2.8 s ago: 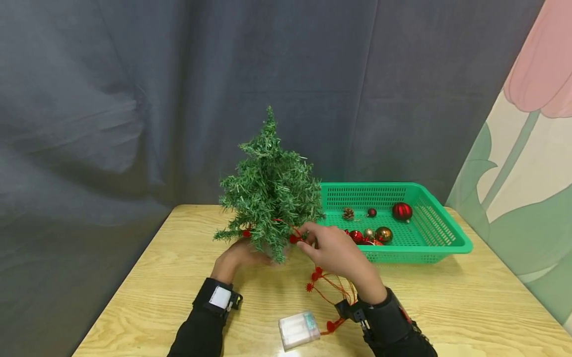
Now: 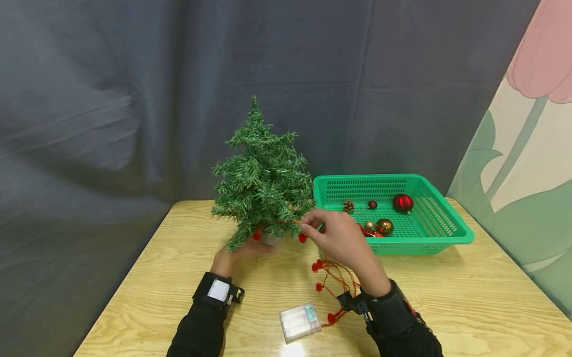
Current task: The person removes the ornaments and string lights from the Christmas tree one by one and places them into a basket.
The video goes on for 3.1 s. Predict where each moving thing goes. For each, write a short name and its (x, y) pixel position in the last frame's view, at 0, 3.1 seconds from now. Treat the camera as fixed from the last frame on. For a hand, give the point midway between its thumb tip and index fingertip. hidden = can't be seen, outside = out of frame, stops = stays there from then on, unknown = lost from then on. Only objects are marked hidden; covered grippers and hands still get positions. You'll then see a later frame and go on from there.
red string lights with battery box: (329, 272) (340, 282)
left hand: (282, 230) (266, 237)
right hand: (307, 229) (293, 245)

